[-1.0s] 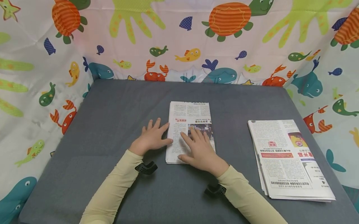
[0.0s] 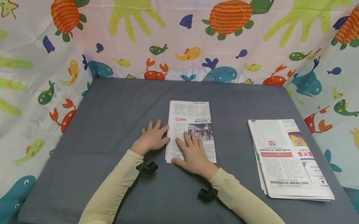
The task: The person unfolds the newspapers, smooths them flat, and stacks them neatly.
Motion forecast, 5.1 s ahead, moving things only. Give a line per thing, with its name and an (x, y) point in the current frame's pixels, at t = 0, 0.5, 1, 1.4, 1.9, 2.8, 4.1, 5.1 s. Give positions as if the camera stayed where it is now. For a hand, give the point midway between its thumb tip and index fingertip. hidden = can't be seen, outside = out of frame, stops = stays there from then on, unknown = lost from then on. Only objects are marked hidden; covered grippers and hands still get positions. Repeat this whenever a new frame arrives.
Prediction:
newspaper with red masthead and flower photos: (191, 131) (191, 131) (191, 131) (190, 128) (205, 127) (216, 130) (214, 130) (197, 131)

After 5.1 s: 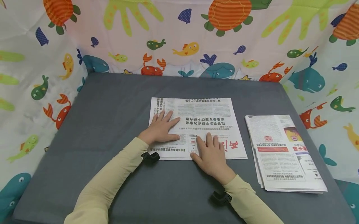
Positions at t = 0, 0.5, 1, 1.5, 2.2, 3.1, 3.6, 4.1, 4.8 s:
newspaper with red masthead and flower photos: (195, 128) (195, 128) (192, 128) (184, 124) (177, 118) (176, 115) stops
right hand: (196, 145) (195, 145) (196, 143) (194, 133) (191, 119) unknown

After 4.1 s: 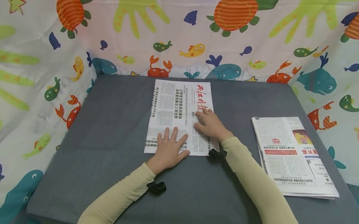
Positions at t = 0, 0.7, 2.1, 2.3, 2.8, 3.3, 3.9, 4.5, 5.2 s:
newspaper with red masthead and flower photos: (182, 116) (182, 115) (182, 115) (183, 115) (183, 116) (183, 116) (175, 113) (160, 108) (159, 114)
left hand: (190, 142) (190, 142) (217, 141) (216, 141) (211, 137) (200, 119) (150, 93) (104, 98) unknown
right hand: (196, 118) (216, 138) (218, 140) (218, 140) unknown

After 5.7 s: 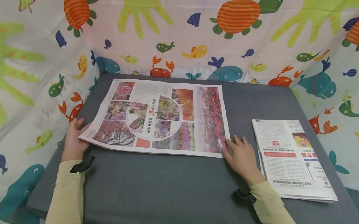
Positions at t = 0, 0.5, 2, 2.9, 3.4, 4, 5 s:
newspaper with red masthead and flower photos: (159, 116) (165, 117) (168, 117) (164, 131) (174, 139) (176, 133) (177, 131)
right hand: (226, 144) (226, 142) (192, 142) (198, 141) (202, 125) (200, 117) (213, 126)

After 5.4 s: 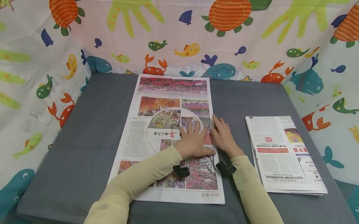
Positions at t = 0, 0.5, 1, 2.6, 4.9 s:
newspaper with red masthead and flower photos: (171, 131) (171, 131) (171, 131) (174, 130) (155, 131)
right hand: (213, 121) (213, 122) (214, 120) (199, 133) (221, 135)

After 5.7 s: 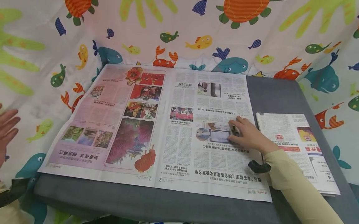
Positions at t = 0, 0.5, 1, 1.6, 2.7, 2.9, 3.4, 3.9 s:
folded newspaper with purple and yellow picture: (294, 152) (294, 152) (294, 152) (294, 152) (294, 151) (295, 152) (294, 153) (302, 136)
right hand: (229, 128) (208, 114) (204, 116) (205, 116) (319, 147) (322, 148) (310, 146) (322, 127)

